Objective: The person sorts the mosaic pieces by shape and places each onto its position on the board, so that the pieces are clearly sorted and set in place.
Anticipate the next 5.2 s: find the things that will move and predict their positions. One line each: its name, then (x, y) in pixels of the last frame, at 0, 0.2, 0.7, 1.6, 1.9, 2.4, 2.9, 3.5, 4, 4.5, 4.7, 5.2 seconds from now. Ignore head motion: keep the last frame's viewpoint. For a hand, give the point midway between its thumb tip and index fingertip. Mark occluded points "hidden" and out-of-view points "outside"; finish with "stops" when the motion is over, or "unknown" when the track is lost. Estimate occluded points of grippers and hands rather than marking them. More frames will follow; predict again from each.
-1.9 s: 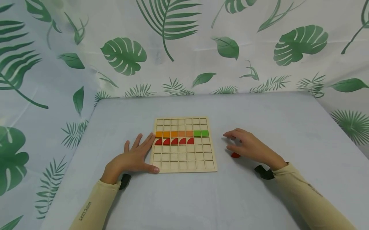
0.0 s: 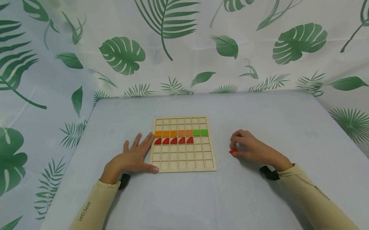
red quarter-circle mosaic piece: (233, 151) (232, 150) (230, 146) (221, 145) (218, 143) (214, 140) (207, 137) (202, 136) (199, 138) stops
right hand: (238, 153) (238, 152) (233, 148) (225, 142) (223, 140) (218, 136) (213, 135) (208, 134) (205, 135) (204, 136) stops

